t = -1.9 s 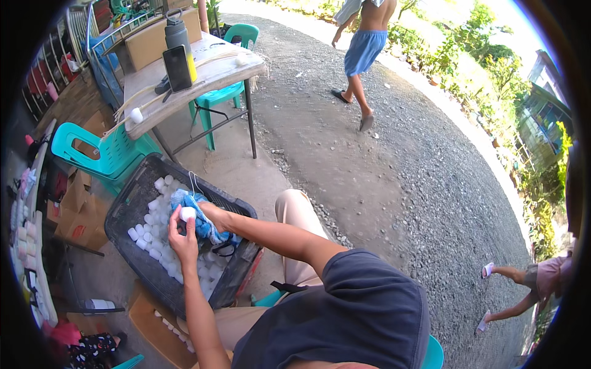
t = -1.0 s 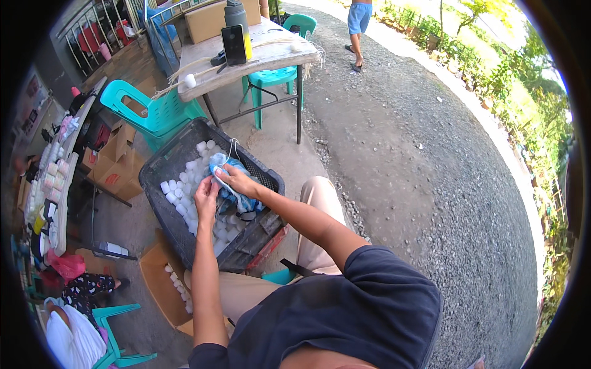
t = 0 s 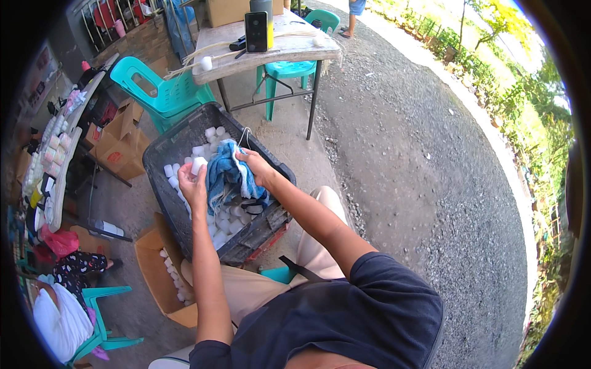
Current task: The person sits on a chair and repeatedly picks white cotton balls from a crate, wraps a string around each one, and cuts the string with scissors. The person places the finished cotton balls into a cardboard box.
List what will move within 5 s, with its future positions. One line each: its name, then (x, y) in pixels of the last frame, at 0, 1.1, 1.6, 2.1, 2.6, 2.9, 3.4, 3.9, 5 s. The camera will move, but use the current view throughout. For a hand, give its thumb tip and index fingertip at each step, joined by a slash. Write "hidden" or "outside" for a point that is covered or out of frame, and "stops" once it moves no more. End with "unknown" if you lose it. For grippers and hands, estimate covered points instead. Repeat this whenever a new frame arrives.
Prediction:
small white cylinder (cotton ball): (199, 165) (227, 170) (159, 175) (173, 175) (186, 179) (203, 192) (212, 188) (199, 187) (192, 198)
blue and white towel: (231, 173) (244, 178) (229, 168) stops
thin white string: hidden hidden hidden hidden (202, 174) (207, 161) (215, 173) (210, 183) (207, 195)
left hand: (201, 165)/(190, 160) (231, 171)/(222, 165) (150, 182)/(158, 169) (158, 175)/(170, 163) (175, 170)/(184, 169) (199, 170)/(211, 176) (205, 166)/(212, 176) (186, 184)/(191, 178) (186, 197)/(184, 193)
right hand: (233, 152)/(227, 152) (230, 152)/(228, 154) (231, 133)/(226, 123) (223, 227)/(218, 225) (215, 166)/(213, 165) (220, 155)/(219, 155) (220, 171)/(221, 169) (217, 183)/(218, 182) (213, 198)/(215, 193)

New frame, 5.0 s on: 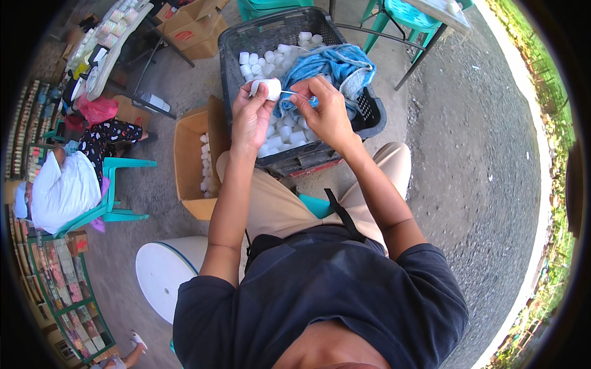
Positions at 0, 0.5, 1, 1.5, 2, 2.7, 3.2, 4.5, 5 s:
small white cylinder (cotton ball): (268, 89) (273, 96) (283, 109) (287, 103) (287, 113) (287, 109) (288, 112) (271, 90) (218, 70)
thin white string: (287, 92) (290, 98) (289, 98) (297, 81) (294, 99) (289, 95) (292, 97) (284, 97) (272, 79)
left hand: (262, 85)/(259, 82) (271, 93)/(262, 85) (291, 112)/(284, 99) (286, 93)/(288, 91) (291, 95)/(293, 96) (287, 94)/(286, 95) (290, 96)/(288, 94) (250, 79)/(265, 73) (197, 81)/(219, 58)
right hand: (294, 98)/(299, 94) (291, 104)/(294, 94) (298, 100)/(287, 94) (306, 75)/(310, 75) (300, 103)/(301, 98) (291, 99)/(293, 97) (292, 97)/(291, 100) (283, 94)/(285, 92) (313, 103)/(316, 90)

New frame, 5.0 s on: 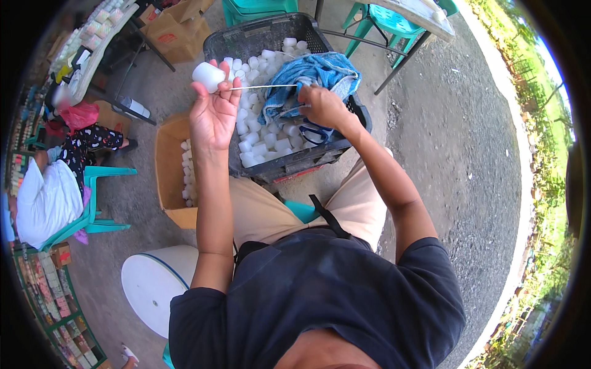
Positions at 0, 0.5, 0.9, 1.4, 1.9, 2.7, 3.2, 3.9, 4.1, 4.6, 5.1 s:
small white cylinder (cotton ball): (208, 77) (231, 76) (273, 93) (272, 100) (268, 103) (215, 100) (185, 188) hidden hidden hidden hidden
small white cylinder (cotton ball): hidden hidden hidden hidden hidden hidden hidden hidden hidden (272, 92) (293, 96)
blue and white towel: (312, 83) (312, 83) (312, 83) (312, 83) (312, 83) (312, 83) (312, 83) (309, 85) (323, 82) (315, 88) (329, 91)
blue-handled scissors: (312, 132) (327, 126) (329, 62) (353, 75) (342, 86) (262, 147) (304, 137) stops
thin white string: (260, 87) (249, 103) hidden hidden hidden (243, 110) hidden hidden hidden hidden hidden
left hand: (186, 89)/(209, 64) (240, 79)/(237, 64) (276, 99)/(273, 85) (278, 110)/(273, 93) (273, 111)/(268, 94) (209, 109)/(210, 91) (185, 183)/(182, 182) (256, 125)/(256, 115) (255, 124)/(253, 111) (264, 81)/(273, 90) (284, 91)/(287, 88)
right hand: (299, 111)/(301, 98) (327, 125)/(314, 115) (303, 81)/(312, 42) (325, 90)/(339, 48) (314, 106)/(318, 65) (260, 132)/(247, 147) (300, 125)/(302, 114) (344, 69)/(350, 65) (354, 54)/(346, 55) (297, 99)/(292, 83) (306, 87)/(301, 80)

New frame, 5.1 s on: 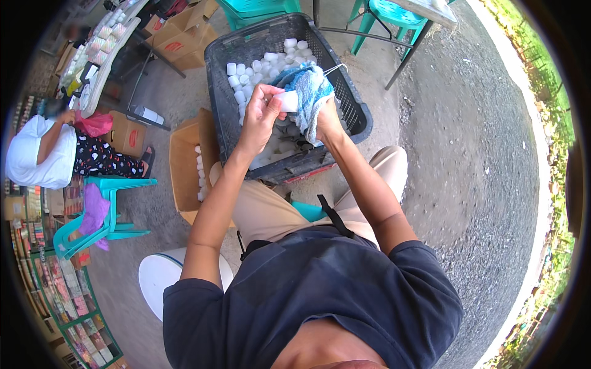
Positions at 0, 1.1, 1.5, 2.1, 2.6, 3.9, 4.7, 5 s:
small white cylinder (cotton ball): (287, 101) (294, 101) (296, 101) (269, 73) (214, 112) hidden hidden hidden
blue and white towel: (308, 95) (307, 96) (309, 98) (303, 83) (298, 118) stops
thin white string: hidden hidden hidden hidden hidden (278, 97) (260, 121) (261, 124)
left hand: (278, 96)/(281, 92) (290, 118)/(284, 99) (308, 113)/(299, 89) (280, 83)/(260, 66) (207, 105)/(213, 98) (264, 122)/(269, 122) (266, 123)/(267, 134) (255, 121)/(254, 131)
right hand: (300, 90)/(295, 83) (307, 97)/(303, 88) (311, 91)/(298, 89) (282, 87)/(277, 63) (281, 89)/(279, 88) (301, 70)/(300, 72) (259, 118)/(263, 115) (268, 118)/(272, 118)

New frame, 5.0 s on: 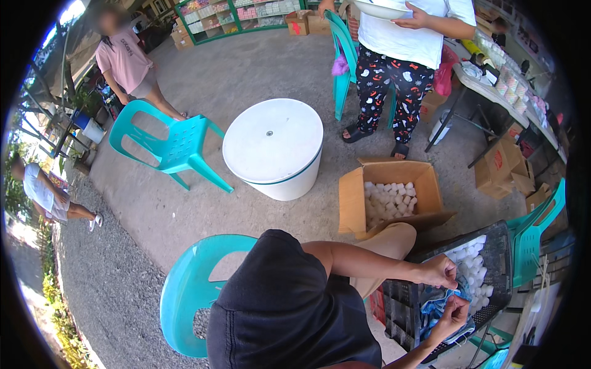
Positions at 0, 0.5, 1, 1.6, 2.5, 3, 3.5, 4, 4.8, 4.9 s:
small white cylinder (cotton ball): hidden hidden hidden (447, 285) (446, 290) (445, 289) (446, 288) (447, 288) (463, 275) (462, 276)
thin white string: (451, 292) (451, 293) (453, 291) (460, 288) (462, 291) (461, 290) (461, 291) (456, 296) (455, 291) (468, 289)
left hand: (454, 288)/(447, 285) (453, 289)/(446, 290) (460, 281)/(442, 289) (464, 283)/(458, 284) (463, 288)/(456, 291) (461, 290)/(458, 289) (462, 286)/(455, 291) (465, 283)/(456, 290) (469, 267)/(467, 276) (470, 265)/(466, 278)
right hand: (454, 298)/(452, 300) (452, 296)/(452, 298) (455, 295)/(454, 295) (467, 286)/(467, 286) (466, 293)/(466, 293) (463, 293)/(463, 293) (465, 293)/(464, 293) (467, 293)/(464, 295) (475, 294)/(474, 292) (471, 293)/(472, 293)

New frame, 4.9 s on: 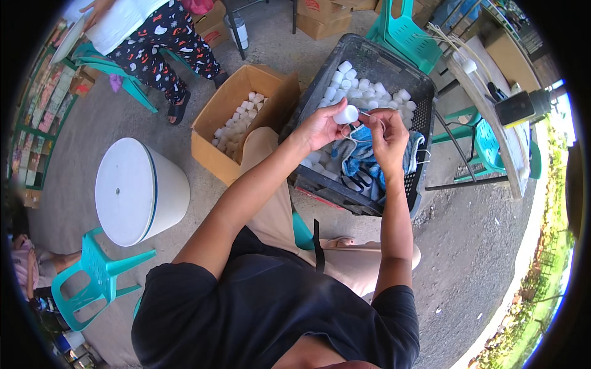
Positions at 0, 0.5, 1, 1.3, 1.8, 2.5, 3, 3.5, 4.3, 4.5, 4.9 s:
small white cylinder (cotton ball): (345, 114) (340, 113) (343, 113) (346, 114) (347, 111) (351, 110) (354, 110) (358, 114) (356, 129) (355, 133) (350, 133)
thin white string: (366, 118) (354, 127) (348, 132) (349, 132) (354, 130) (352, 128) (352, 133) (354, 133) (346, 144) (351, 146) (364, 130)
left hand: (341, 98)/(354, 111) (338, 97)/(346, 105) (330, 96)/(347, 107) (333, 96)/(349, 105) (338, 97)/(346, 102) (353, 102)/(345, 102) (354, 104)/(349, 100) (358, 107)/(349, 106) (366, 120)/(367, 124) (364, 123)/(366, 125) (367, 119)/(367, 125)
right hand: (373, 117)/(374, 117) (369, 124)/(371, 121) (356, 127)/(361, 124) (358, 124)/(363, 123) (357, 123)/(360, 119) (368, 118)/(367, 115) (365, 120)/(366, 117) (367, 121)/(370, 122) (370, 123)/(368, 121) (375, 120)/(376, 122) (377, 118)/(380, 122)

